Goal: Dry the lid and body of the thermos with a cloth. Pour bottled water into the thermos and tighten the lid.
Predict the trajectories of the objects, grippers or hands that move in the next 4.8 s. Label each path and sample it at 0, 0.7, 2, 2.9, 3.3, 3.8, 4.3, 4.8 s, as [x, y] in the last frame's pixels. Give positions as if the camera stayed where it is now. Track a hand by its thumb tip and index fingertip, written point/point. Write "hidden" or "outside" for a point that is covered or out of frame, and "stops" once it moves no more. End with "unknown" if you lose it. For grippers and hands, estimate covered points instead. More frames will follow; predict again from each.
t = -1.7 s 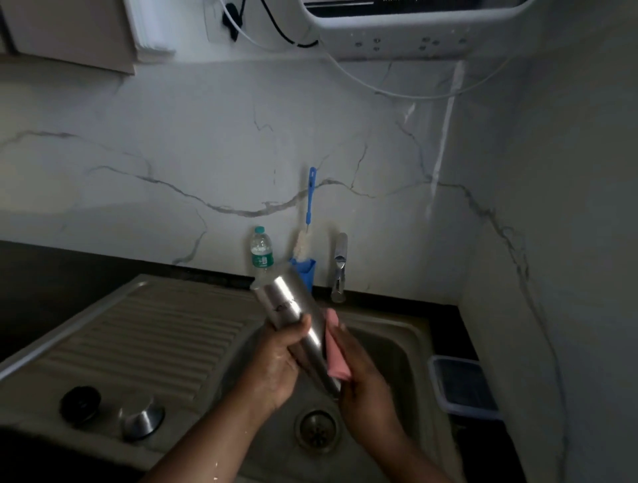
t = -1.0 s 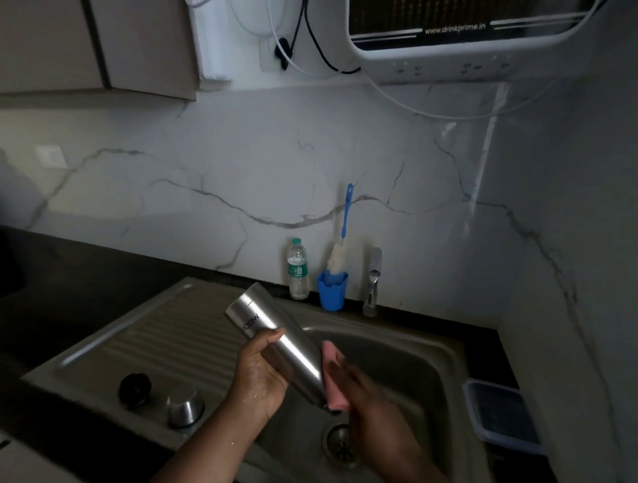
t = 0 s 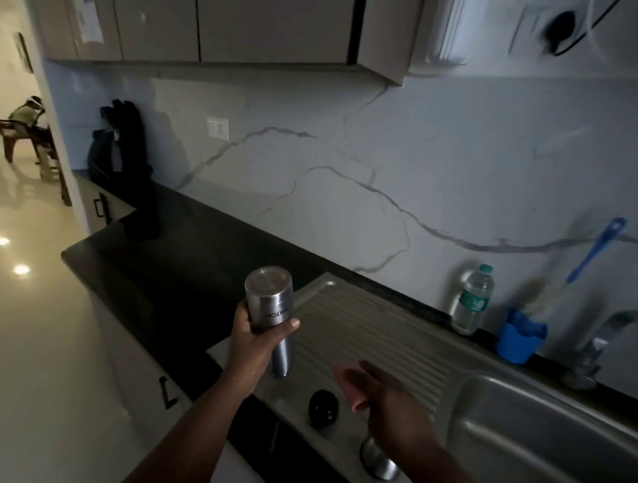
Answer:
pink cloth: [352, 386] [346, 366] outside outside hidden hidden hidden hidden
clear plastic water bottle with green label: [473, 301] [473, 301] [473, 301] [473, 301] [473, 301] [477, 299] [471, 306] [474, 329]
left hand: [298, 327]/[270, 299] [300, 331]/[279, 305] outside [586, 446]/[531, 370] [483, 338]/[460, 291] [497, 312]/[462, 271] [493, 317]/[476, 286] [518, 321]/[490, 283]
right hand: [359, 435]/[341, 384] [372, 387]/[350, 351] outside outside [493, 293]/[490, 286] [477, 269]/[486, 270] [473, 275]/[477, 269] [493, 260]/[515, 270]

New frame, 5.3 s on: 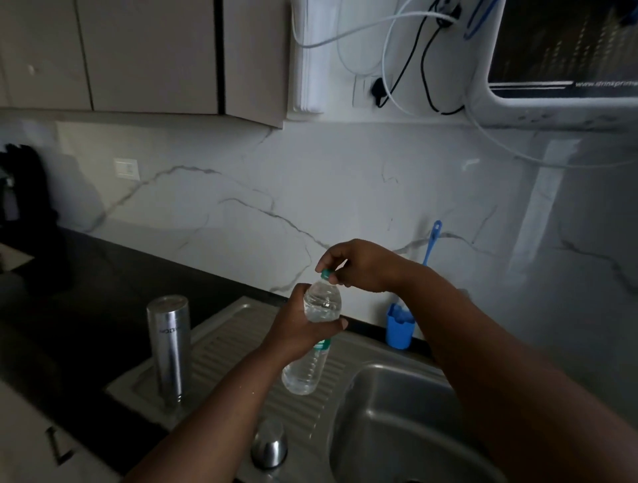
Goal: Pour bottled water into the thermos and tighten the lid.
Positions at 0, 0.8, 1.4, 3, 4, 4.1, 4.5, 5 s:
stainless steel thermos: [170, 348] [170, 348] [170, 348] [183, 324] [477, 381] [486, 390] [458, 405] [435, 422]
clear plastic water bottle with green label: [313, 337] [270, 335] [266, 328] [325, 336] [601, 420] [608, 427] [562, 440] [544, 453]
small teal bottle cap: [326, 275] [282, 280] [280, 381] stops
left hand: [346, 321]/[323, 291] [286, 326]/[279, 305] [280, 319]/[265, 296] [195, 348]/[208, 329] [486, 412]/[486, 357] [497, 423]/[496, 367] [475, 446]/[465, 380] [456, 456]/[439, 399]
right hand: [335, 278]/[319, 272] [289, 277]/[275, 280] [282, 376]/[277, 376] [303, 337]/[314, 315] [573, 426]/[568, 372] [588, 439]/[572, 373] [560, 457]/[542, 405] [545, 467]/[514, 413]

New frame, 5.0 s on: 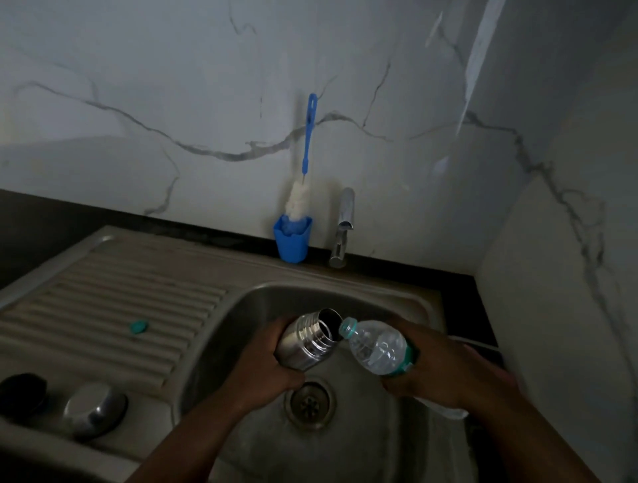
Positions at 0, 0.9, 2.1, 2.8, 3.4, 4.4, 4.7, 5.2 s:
stainless steel thermos: [297, 347] [288, 355] [288, 360] [289, 368] [293, 369] [291, 382] [293, 380] [296, 359]
clear plastic water bottle with green label: [401, 361] [406, 372] [412, 386] [414, 391] [417, 392] [413, 397] [415, 401] [416, 402]
left hand: [304, 386]/[301, 322] [299, 388]/[300, 324] [292, 391]/[300, 324] [289, 398]/[299, 329] [293, 402]/[302, 332] [297, 415]/[300, 343] [302, 412]/[305, 338] [310, 388]/[317, 328]
right hand: [385, 390]/[371, 331] [388, 396]/[376, 341] [398, 414]/[385, 358] [405, 425]/[389, 368] [408, 423]/[393, 366] [405, 432]/[389, 376] [405, 432]/[387, 373] [398, 428]/[390, 371]

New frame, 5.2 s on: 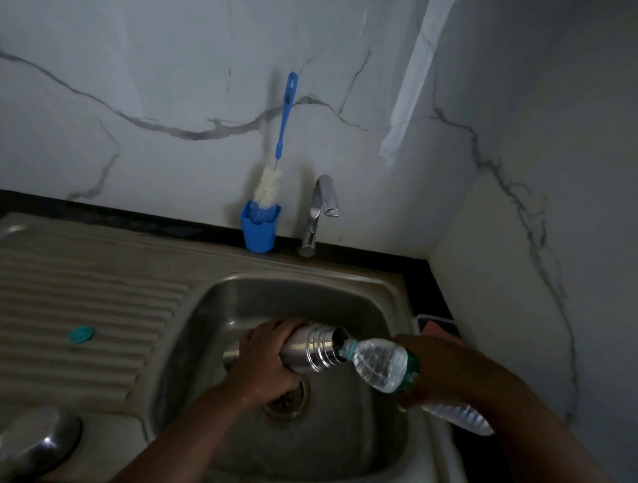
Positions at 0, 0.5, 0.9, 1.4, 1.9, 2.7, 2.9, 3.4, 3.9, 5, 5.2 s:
left hand: [304, 378]/[305, 318] [297, 373]/[300, 315] [297, 376]/[298, 317] [297, 382]/[295, 317] [296, 385]/[293, 318] [296, 385]/[296, 319] [297, 385]/[295, 317] [299, 386]/[297, 317] [299, 385]/[295, 319] [292, 390]/[296, 327] [293, 389]/[297, 328]
right hand: [396, 403]/[381, 352] [383, 395]/[374, 347] [385, 397]/[372, 347] [387, 400]/[372, 347] [388, 406]/[372, 346] stops

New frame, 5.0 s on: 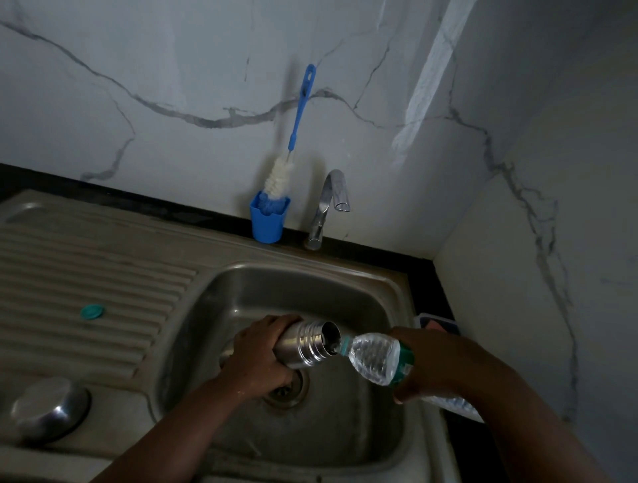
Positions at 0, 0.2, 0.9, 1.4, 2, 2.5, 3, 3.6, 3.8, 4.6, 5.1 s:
stainless steel thermos: [286, 347] [287, 347] [286, 348] [286, 348] [287, 354] [292, 355] [299, 347] [207, 339] [48, 333] outside outside
clear plastic water bottle with green label: [405, 368] [404, 369] [403, 366] [399, 361] [395, 361] [381, 344] [410, 328] [308, 328] [214, 322] outside outside
left hand: [293, 378]/[300, 317] [295, 377]/[301, 318] [294, 377]/[300, 320] [293, 377]/[300, 320] [294, 380]/[303, 324] [299, 380]/[309, 326] [302, 383]/[310, 319] [246, 378]/[203, 314] [98, 364]/[19, 296] outside outside
right hand: [391, 400]/[381, 347] [390, 400]/[382, 349] [389, 399]/[383, 346] [389, 392]/[381, 340] [393, 397]/[385, 341] [397, 369]/[396, 323] [399, 344]/[392, 299] [280, 366]/[277, 296] [181, 354]/[185, 293] outside outside

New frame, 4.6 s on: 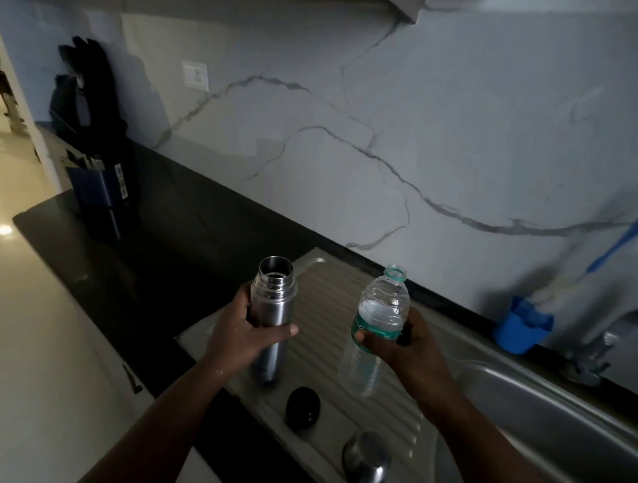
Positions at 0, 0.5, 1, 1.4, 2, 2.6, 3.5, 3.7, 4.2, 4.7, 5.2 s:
clear plastic water bottle with green label: [377, 331] [362, 329] [367, 310] [353, 331] [383, 349] [483, 403] [569, 418] [536, 375] [487, 282] stops
small teal bottle cap: [371, 370] [371, 370] [371, 370] [371, 363] [429, 286] [549, 361] [631, 364] [580, 329] [503, 253] stops
left hand: [300, 335]/[272, 287] [294, 338]/[260, 281] [384, 345]/[365, 295] [371, 359]/[353, 319] [392, 388]/[388, 331] [493, 454]/[488, 377] [601, 472]/[558, 400] [564, 438]/[522, 352] [487, 321]/[452, 270] [481, 322]/[451, 274] [486, 335]/[445, 281]
right hand: [360, 341]/[376, 310] [346, 335]/[364, 307] [420, 278]/[363, 291] [365, 364]/[365, 344] [430, 279]/[429, 284] [547, 366]/[535, 354] [626, 399]/[602, 399] [534, 384]/[541, 352] [473, 280]/[499, 273] [472, 291]/[507, 275] [494, 291]/[533, 277]

